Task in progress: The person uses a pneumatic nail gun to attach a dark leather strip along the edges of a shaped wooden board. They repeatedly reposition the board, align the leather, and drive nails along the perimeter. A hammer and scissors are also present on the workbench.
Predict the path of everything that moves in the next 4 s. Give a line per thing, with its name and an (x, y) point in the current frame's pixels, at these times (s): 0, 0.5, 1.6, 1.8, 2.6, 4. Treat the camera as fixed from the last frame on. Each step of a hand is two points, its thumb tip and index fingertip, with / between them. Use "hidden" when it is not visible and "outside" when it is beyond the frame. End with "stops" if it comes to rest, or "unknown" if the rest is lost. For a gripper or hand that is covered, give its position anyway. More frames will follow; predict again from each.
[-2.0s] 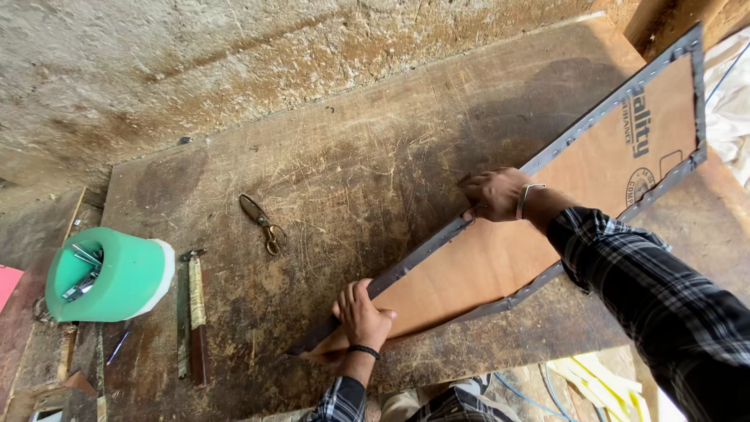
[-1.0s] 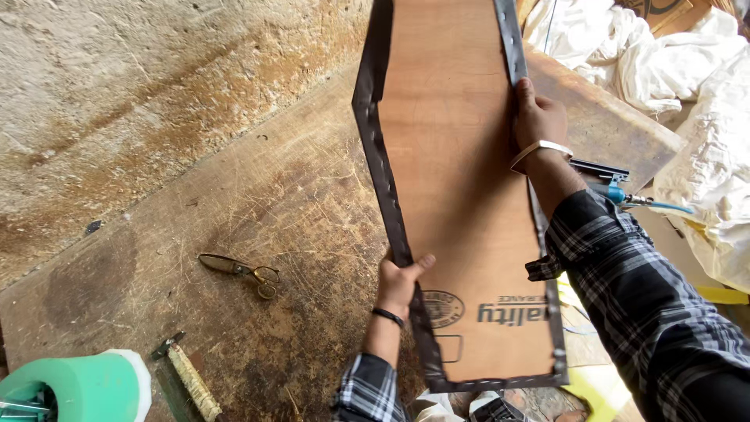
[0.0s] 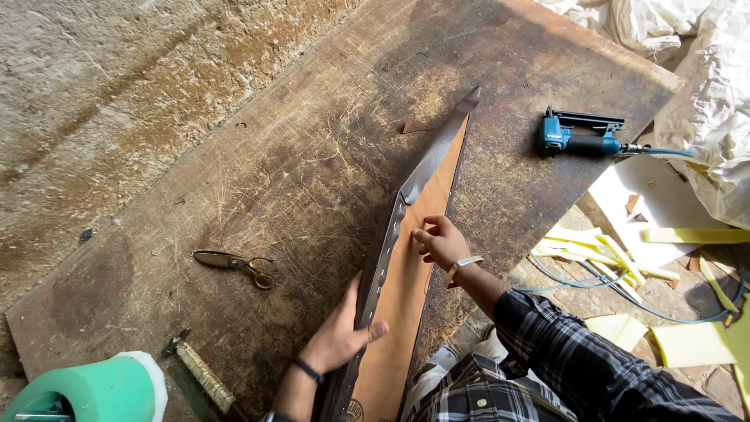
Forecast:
leather-edged wooden board: (398, 281) (402, 273) (427, 219) (431, 212) (420, 212) (422, 243)
blue pneumatic nail gun: (579, 135) (579, 135) (579, 135) (579, 135) (579, 135) (484, 125)
left hand: (386, 325)/(360, 267) (405, 206)/(403, 182) (430, 133)/(431, 137) (435, 138)/(437, 141) (454, 124)/(444, 114) (438, 163)/(437, 135)
right hand: (416, 231)/(426, 222) (418, 241)/(429, 229) (448, 120)/(442, 136) (453, 114)/(447, 127) (462, 143)/(454, 144) (478, 133)/(487, 138)

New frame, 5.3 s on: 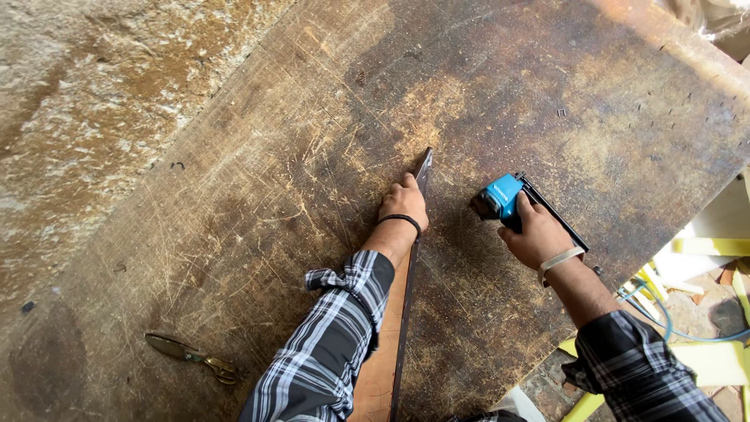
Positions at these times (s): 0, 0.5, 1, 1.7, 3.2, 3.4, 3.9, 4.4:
leather-edged wooden board: (387, 334) (402, 314) (411, 337) (408, 337) (393, 336) (387, 339) (388, 345) (384, 347)
blue pneumatic nail gun: (521, 209) (531, 223) (531, 223) (531, 223) (531, 223) (532, 205) (481, 223) (463, 213)
left hand: (419, 209)/(404, 175) (425, 205)/(407, 179) (432, 194)/(414, 176) (439, 217)/(416, 189) (407, 246)/(400, 196) stops
right hand: (501, 230)/(523, 192) (422, 216)/(405, 238) (428, 222)/(415, 231) (437, 226)/(426, 228) (498, 220)/(522, 190) (514, 227)/(542, 183) (480, 230)/(486, 228) (466, 221)/(472, 222)

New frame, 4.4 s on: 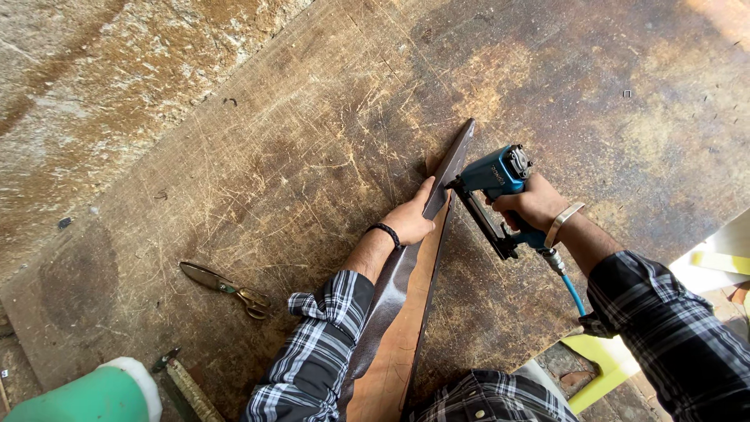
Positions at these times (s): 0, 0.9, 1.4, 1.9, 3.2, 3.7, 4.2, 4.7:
leather-edged wooden board: (396, 322) (398, 323) (416, 329) (418, 345) (382, 346) (374, 359) (367, 375) (365, 380)
blue pneumatic nail gun: (498, 197) (503, 214) (511, 235) (511, 235) (479, 237) (455, 282) (439, 324) (434, 323)
left hand: (430, 225)/(430, 173) (433, 234)/(425, 175) (418, 268)/(414, 246) (467, 244)/(438, 215) (400, 269)/(402, 211) (406, 273)/(400, 215) (377, 305)/(380, 253) (373, 314)/(381, 255)
right hand: (495, 208)/(500, 210) (485, 240)/(500, 210) (462, 225)/(445, 233) (470, 232)/(453, 230) (473, 250)/(477, 248) (459, 293)/(470, 295) (445, 337)/(459, 335) (441, 331)/(444, 320)

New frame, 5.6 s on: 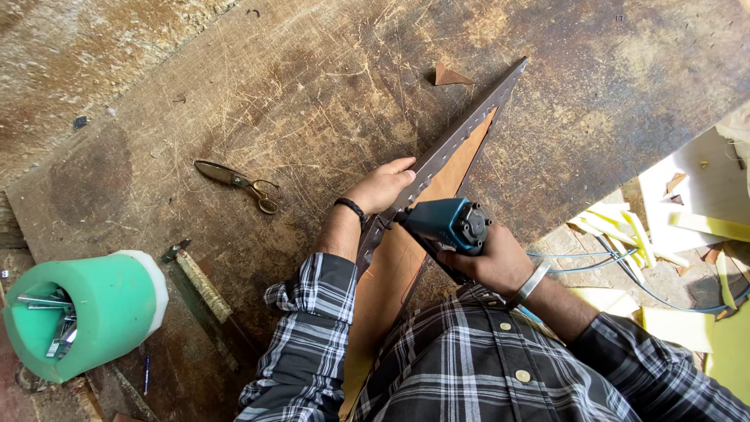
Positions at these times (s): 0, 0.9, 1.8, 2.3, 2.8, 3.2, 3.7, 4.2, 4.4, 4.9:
leather-edged wooden board: (389, 264) (382, 241) (397, 207) (403, 161) (373, 160) (370, 166) (390, 171) (466, 143) (541, 191) (594, 313)
blue pneumatic nail gun: (448, 232) (451, 272) (426, 284) (543, 232) (600, 163) (624, 163) stops
left hand: (410, 175)/(411, 162) (362, 267)/(333, 237) (274, 381)/(272, 390) (360, 299)/(323, 291) (397, 316)/(355, 285) (379, 324)/(354, 285) (391, 332)/(370, 294) (356, 287)/(343, 237) (410, 290)/(399, 236) (473, 280)/(474, 279)
right hand: (443, 258)/(453, 251) (464, 291)/(478, 286) (444, 292)/(461, 286) (539, 243)/(530, 202) (566, 185)/(552, 159) (506, 199)/(501, 190) (438, 190)/(431, 198) (479, 194)/(476, 197) (554, 243)/(545, 244) (671, 404)/(661, 402)

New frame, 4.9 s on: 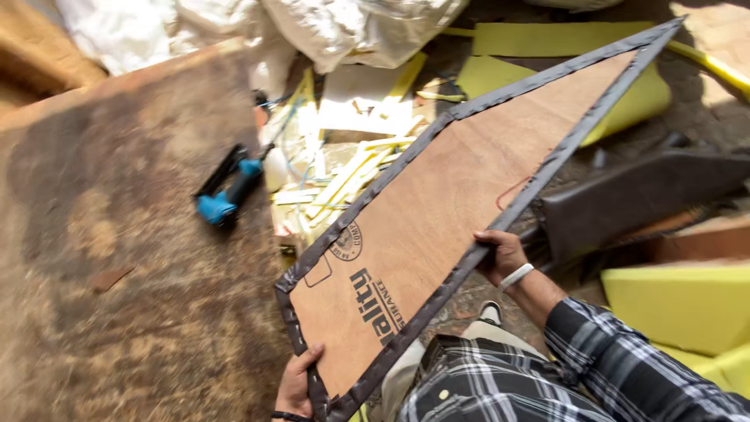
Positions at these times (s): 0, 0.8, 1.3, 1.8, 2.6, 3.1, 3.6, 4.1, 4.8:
leather-edged wooden board: (439, 211) (529, 202) (537, 227) (583, 232) (616, 237) (616, 237) hidden hidden hidden
left hand: (317, 342)/(327, 332) (484, 231)/(485, 228) (477, 254)/(476, 248) (466, 300)/(463, 300) (480, 288)/(477, 287) (457, 372)/(444, 360) outside outside outside
right hand: (478, 230)/(477, 235) (532, 226)/(528, 235) (538, 261)/(544, 265) (551, 259)/(564, 269) (518, 297)/(518, 292) (564, 316)/(559, 308) (534, 387)/(524, 374) outside outside

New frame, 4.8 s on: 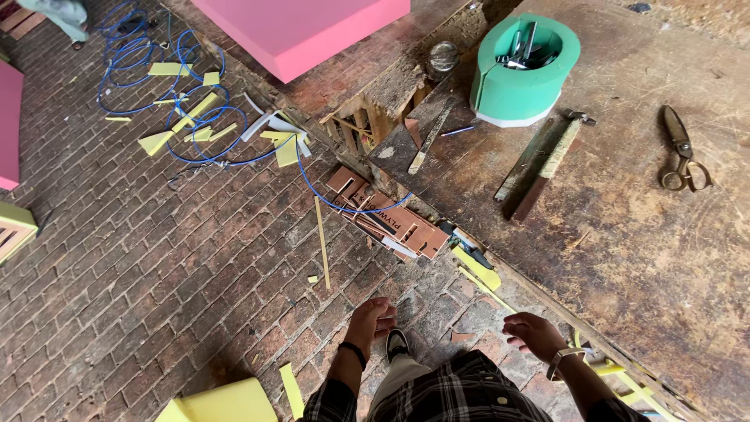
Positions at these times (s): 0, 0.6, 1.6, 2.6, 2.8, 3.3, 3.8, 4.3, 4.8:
hammer with taped handle: (551, 166) (551, 166) (516, 170) (503, 184) (508, 184) (510, 197) stops
left hand: (384, 303)/(389, 300) (410, 247)/(415, 243) (467, 218)/(489, 206) (471, 238)/(480, 216) (470, 241)/(479, 215) (527, 244)/(534, 237) (651, 323)/(659, 319) outside outside
right hand: (509, 324)/(506, 320) (527, 304)/(523, 300) (509, 270)/(513, 269) (601, 324)/(595, 316) (598, 327)/(592, 319) (644, 351)/(648, 347) outside outside outside

